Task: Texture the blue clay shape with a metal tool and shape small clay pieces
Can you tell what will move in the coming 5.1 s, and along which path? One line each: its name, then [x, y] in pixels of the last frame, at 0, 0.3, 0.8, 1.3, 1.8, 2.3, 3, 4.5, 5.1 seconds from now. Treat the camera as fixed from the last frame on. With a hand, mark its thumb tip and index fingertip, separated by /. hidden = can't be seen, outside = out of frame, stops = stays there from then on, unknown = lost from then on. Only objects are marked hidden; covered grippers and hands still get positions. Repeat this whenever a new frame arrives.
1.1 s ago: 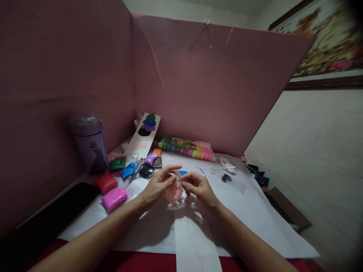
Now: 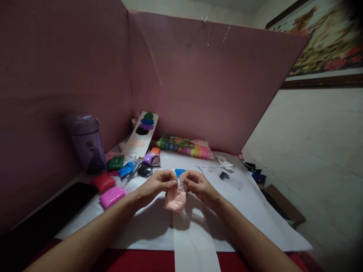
clear bag of peach clay: [176, 197] [174, 197] [172, 179] [171, 177] [171, 176] [171, 176] [171, 177] [171, 183] [171, 177]
left hand: [179, 184]/[176, 186] [179, 182]/[176, 184] [180, 183]/[179, 175] [180, 182]/[176, 180] [181, 178]/[175, 180] [180, 177]/[175, 180] [181, 178]/[176, 180] [176, 170]/[173, 180] [179, 182]/[177, 177]
right hand: [183, 180]/[183, 184] [182, 189]/[183, 186] [182, 180]/[184, 180] [181, 182]/[183, 180] [180, 184]/[183, 182] [181, 182]/[182, 179] [181, 182]/[181, 177] [174, 190]/[182, 189] [181, 180]/[182, 183]

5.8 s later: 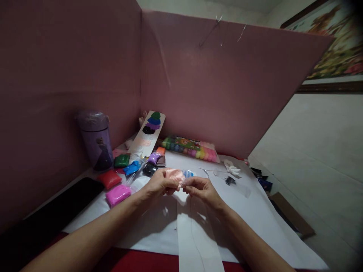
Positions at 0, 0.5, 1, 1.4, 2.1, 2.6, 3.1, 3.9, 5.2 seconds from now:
left hand: [182, 185]/[179, 181] [179, 184]/[177, 181] [180, 185]/[179, 182] [180, 185]/[179, 178] [185, 184]/[185, 181] [187, 184]/[184, 182] [184, 176]/[179, 183] [186, 179]/[179, 184] [180, 174]/[175, 180]
right hand: [185, 187]/[184, 187] [182, 189]/[180, 187] [185, 189]/[175, 182] [187, 185]/[176, 178] [186, 181]/[183, 176] [185, 187]/[181, 179] [182, 187]/[180, 183] [184, 187]/[186, 191] [188, 180]/[186, 175]

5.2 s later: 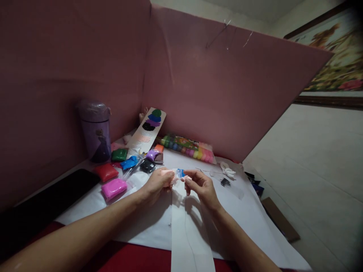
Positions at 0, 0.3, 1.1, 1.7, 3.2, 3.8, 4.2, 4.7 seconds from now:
clear bag of peach clay: [171, 176] [171, 176] [172, 178] [172, 179] [171, 178] [166, 183] stops
left hand: [178, 172]/[172, 177] [178, 171]/[172, 177] [182, 176]/[176, 180] [184, 181]/[178, 182] [180, 171]/[176, 174] [178, 171]/[175, 174] stops
right hand: [186, 178]/[184, 174] [184, 179]/[184, 176] [182, 180]/[186, 183] [182, 183]/[181, 185] [185, 178]/[186, 188] [195, 169]/[186, 170] [194, 172]/[188, 177] [191, 175]/[187, 175]

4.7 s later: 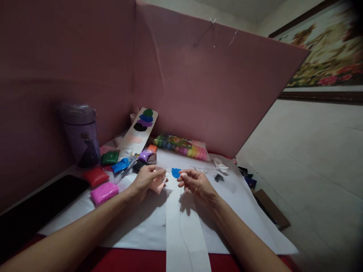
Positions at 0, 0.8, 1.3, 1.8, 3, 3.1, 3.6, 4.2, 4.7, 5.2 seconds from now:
clear bag of peach clay: [158, 184] [155, 183] [154, 175] [161, 190] [170, 192] [171, 192] [173, 195] [173, 193] [176, 196] [176, 193]
left hand: [170, 170]/[165, 173] [165, 171]/[162, 171] [157, 172]/[156, 171] [171, 180]/[171, 175] [173, 185]/[173, 188] [173, 186]/[173, 190] [177, 188]/[176, 194] [180, 182]/[178, 177] [181, 186]/[178, 179] [180, 179]/[175, 177]
right hand: [183, 174]/[180, 174] [190, 168]/[187, 169] [188, 169]/[182, 170] [181, 174]/[179, 175] [176, 183]/[179, 187] [177, 182]/[181, 186] [180, 184]/[184, 188] [180, 184]/[180, 189] stops

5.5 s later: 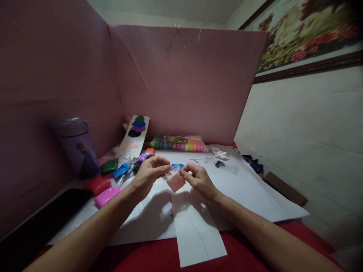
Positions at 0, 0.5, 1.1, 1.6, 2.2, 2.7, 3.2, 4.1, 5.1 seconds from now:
clear bag of peach clay: [175, 180] [176, 181] [168, 186] [169, 182] [172, 189] [173, 189] [177, 185] [176, 181] [176, 174]
small peach clay piece: hidden hidden [183, 169] [178, 188] [184, 219] [192, 255] stops
left hand: [174, 167]/[169, 165] [176, 170]/[173, 168] [170, 173]/[171, 168] [165, 168]/[168, 164] [168, 175]/[171, 171] [170, 175]/[171, 171] [173, 175]/[178, 170] [177, 172]/[177, 176] [174, 166]/[174, 171]
right hand: [180, 171]/[182, 177] [180, 172]/[182, 178] [184, 162]/[178, 169] [179, 170]/[178, 169] [173, 173]/[176, 180] [170, 180]/[177, 179] [178, 175]/[177, 180] [181, 171]/[179, 178] [184, 161]/[183, 165]

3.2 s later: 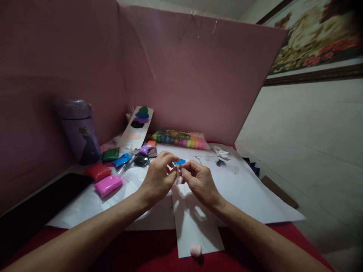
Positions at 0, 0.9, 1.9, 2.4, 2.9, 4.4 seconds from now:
clear bag of peach clay: [179, 178] [179, 174] [179, 167] [175, 164] [181, 172] [186, 174]
small peach clay piece: [196, 250] [196, 250] [196, 250] [195, 251] [199, 169] [189, 165]
left hand: [176, 168]/[181, 163] [180, 166]/[179, 170] [178, 159]/[177, 164] [173, 156]/[174, 160] [181, 163]/[181, 168] [185, 165]/[184, 172]
right hand: [180, 169]/[179, 173] [183, 165]/[182, 171] [188, 155]/[186, 159] [202, 254]/[198, 257] [205, 177]/[202, 172] [191, 165]/[189, 167]

